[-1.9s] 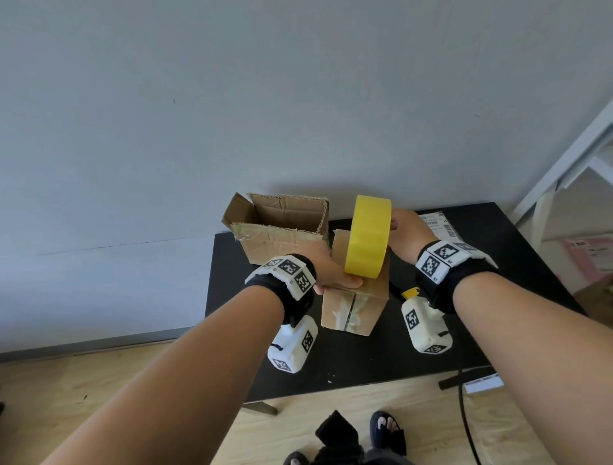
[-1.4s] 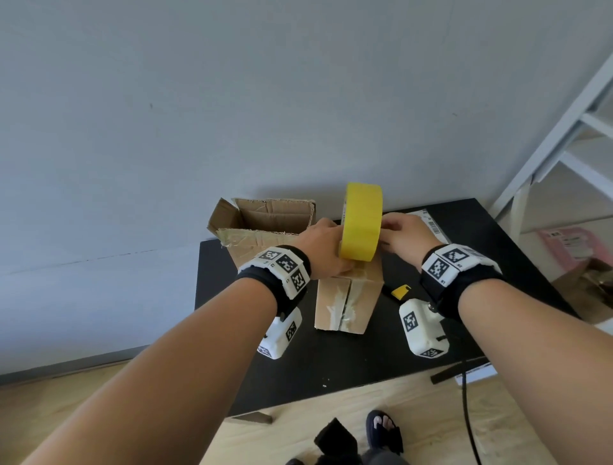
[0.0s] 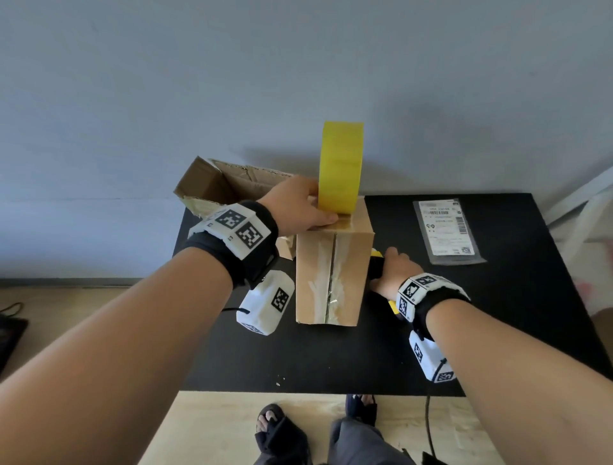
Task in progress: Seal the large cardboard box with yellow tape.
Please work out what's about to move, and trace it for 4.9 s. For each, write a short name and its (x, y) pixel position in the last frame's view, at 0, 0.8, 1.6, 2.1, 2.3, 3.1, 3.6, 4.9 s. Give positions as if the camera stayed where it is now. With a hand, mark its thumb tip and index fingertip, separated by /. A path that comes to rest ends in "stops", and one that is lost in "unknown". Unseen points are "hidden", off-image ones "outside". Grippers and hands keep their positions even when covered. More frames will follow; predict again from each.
closed cardboard box: (333, 261) (335, 276) (337, 278) (337, 274) (337, 274) (336, 271) (336, 276) (336, 288)
yellow tape roll: (341, 168) (340, 181) (343, 182) (343, 177) (342, 176) (341, 173) (341, 177) (344, 188)
black and yellow utility knife: (382, 276) (382, 245) (372, 240) (427, 251) (419, 243) (435, 209) (362, 238) (384, 252)
left hand: (337, 214)/(337, 200) (336, 227)/(343, 219) (330, 230)/(342, 219) (346, 226)/(344, 211) (346, 225)/(344, 208) (339, 219)/(342, 207) (310, 226)/(326, 224) (337, 237)/(340, 219)
right hand: (371, 284)/(388, 260) (408, 254)/(389, 244) (395, 254)/(388, 245) (424, 233)/(411, 219) (414, 218)/(405, 211) (429, 217)/(422, 201) (368, 245)/(366, 225) (341, 257)/(368, 252)

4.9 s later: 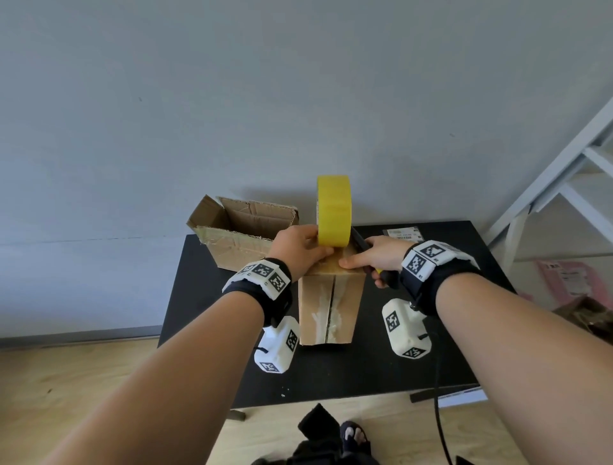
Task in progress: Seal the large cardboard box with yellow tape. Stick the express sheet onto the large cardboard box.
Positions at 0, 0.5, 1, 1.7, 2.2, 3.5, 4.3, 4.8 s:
closed cardboard box: (330, 297) (321, 293) (321, 293) (321, 293) (321, 293) (334, 275) (360, 293) (340, 318)
yellow tape roll: (334, 211) (338, 203) (332, 225) (344, 216) (363, 237) (364, 242) stops
black and yellow utility knife: (369, 256) (385, 258) (368, 285) (373, 297) stops
left hand: (331, 248)/(332, 235) (345, 223)/(336, 218) (339, 231)/(329, 236) (351, 207)/(347, 219) (337, 237)/(337, 236) (336, 220)/(320, 231) (347, 257)/(334, 227) (315, 275)/(307, 278)
right hand: (336, 264)/(355, 262) (378, 269)/(385, 269) (361, 299)/(379, 284) (355, 227)/(349, 224) (379, 244)/(365, 239) (370, 241)/(373, 250) (364, 230)/(370, 251) (345, 240)/(345, 270)

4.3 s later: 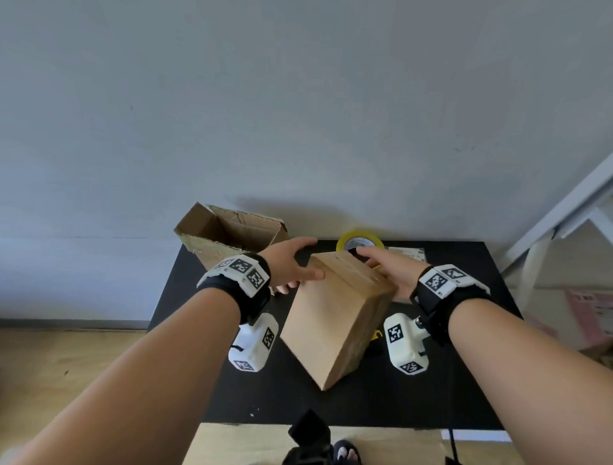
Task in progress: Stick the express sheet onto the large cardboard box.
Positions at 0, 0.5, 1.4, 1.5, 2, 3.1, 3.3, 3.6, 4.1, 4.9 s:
closed cardboard box: (337, 316) (315, 341) (314, 348) stops
clear plastic sleeve of labels: (409, 255) (409, 255) (409, 272) (406, 274) (403, 269) (325, 238) (325, 240) (329, 241) (323, 236) (324, 234)
left hand: (325, 277)/(319, 243) (294, 293)/(285, 295) (340, 263)/(339, 266) (342, 268)/(341, 271) (341, 271)/(340, 273) (305, 238)/(301, 233) (305, 241)/(301, 234) (309, 240)/(305, 234) (304, 238)/(301, 229) (298, 255)/(304, 231)
right hand: (348, 249)/(357, 271) (330, 257)/(330, 288) (405, 294)/(436, 288) (404, 297)/(436, 290) (409, 294)/(409, 291) (366, 243)/(367, 237) (363, 238)/(368, 232) (366, 237)/(366, 237) (361, 232)/(362, 231) (378, 219)/(377, 223)

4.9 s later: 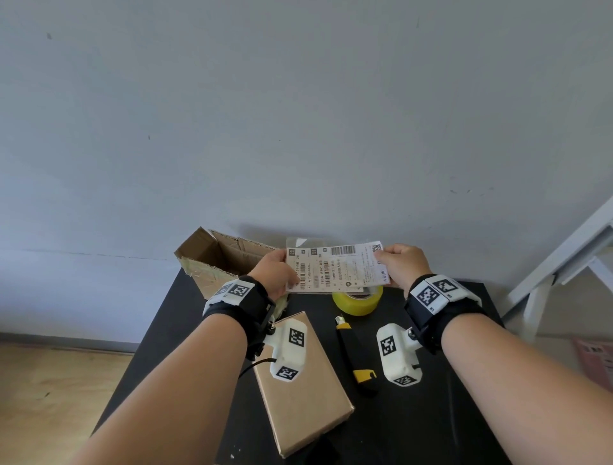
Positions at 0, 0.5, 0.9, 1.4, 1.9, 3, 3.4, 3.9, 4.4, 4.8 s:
clear plastic sleeve of labels: (321, 266) (332, 267) (368, 266) (361, 280) (357, 283) stops
white printed express sheet: (347, 266) (390, 253) (376, 273) (376, 269) (376, 265) (311, 293) (304, 287) (281, 287) (272, 289) (260, 278)
left hand: (293, 286)/(301, 262) (298, 277)/(310, 261) (333, 273)/(335, 258) (331, 264)/(332, 263) (341, 275)/(342, 273) (321, 263)/(321, 267) (300, 254)/(304, 259) (271, 245)/(283, 229) (261, 259)/(255, 254) (186, 295)/(189, 284)
right hand: (375, 254)/(373, 258) (417, 246)/(412, 247) (396, 270)/(394, 270) (398, 265)/(394, 267) (399, 258)/(398, 263) (311, 262)/(319, 252) (322, 260)/(310, 254) (291, 258)/(284, 247) (274, 252)/(275, 246) (279, 277)/(284, 255)

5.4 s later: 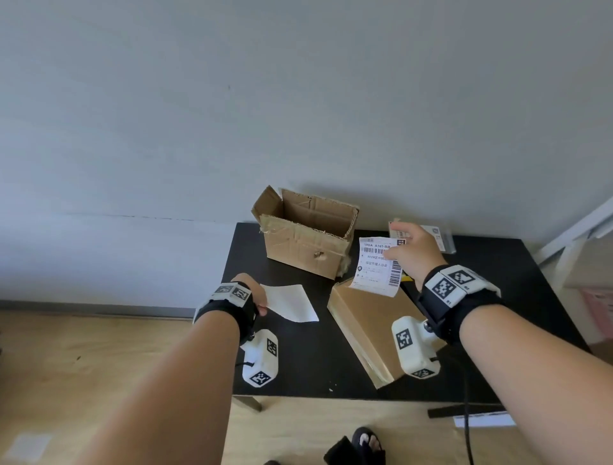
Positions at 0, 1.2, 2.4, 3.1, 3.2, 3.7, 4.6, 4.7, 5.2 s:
white printed express sheet: (379, 266) (396, 291) (386, 312) (382, 309) (382, 308) (379, 310) (386, 315) stops
white backing paper: (289, 302) hidden (276, 303) stops
left hand: (263, 306)/(262, 305) (381, 265)/(383, 264) (368, 286)/(365, 274) (362, 289)/(334, 275) (360, 293)/(334, 280) (358, 284)/(337, 281) (398, 334)/(356, 279) (400, 344)/(358, 280) (380, 331)/(329, 288)
right hand: (386, 256)/(387, 225) (419, 299)/(404, 283) (410, 321)/(408, 305) (387, 280)/(403, 283) (383, 276)/(397, 273) (368, 277)/(386, 283) (399, 338)/(404, 312) (402, 346)/(403, 314) (409, 321)/(407, 317)

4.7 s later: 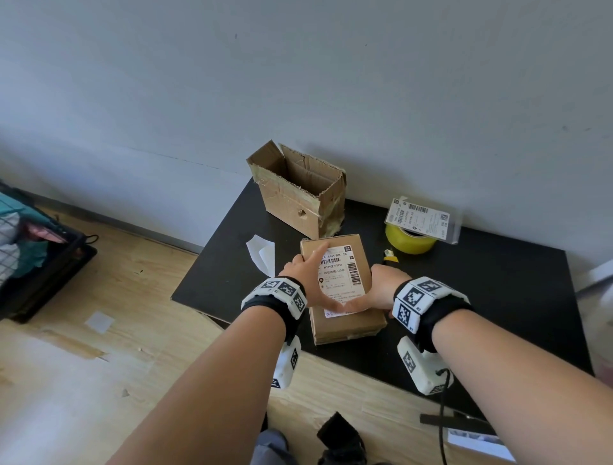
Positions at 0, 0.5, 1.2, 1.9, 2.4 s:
closed cardboard box: (342, 290) (342, 288) (376, 278) (489, 281) (490, 265)
white printed express sheet: (341, 280) (341, 281) (375, 263) (491, 271) (496, 258)
left hand: (342, 308)/(325, 242) (328, 292)/(299, 244) (361, 260)/(351, 259) (470, 279)/(469, 263) (458, 272)/(470, 239)
right hand: (341, 309)/(363, 286) (360, 291)/(366, 289) (385, 246)/(399, 264) (501, 278)/(516, 285) (496, 312)/(514, 256)

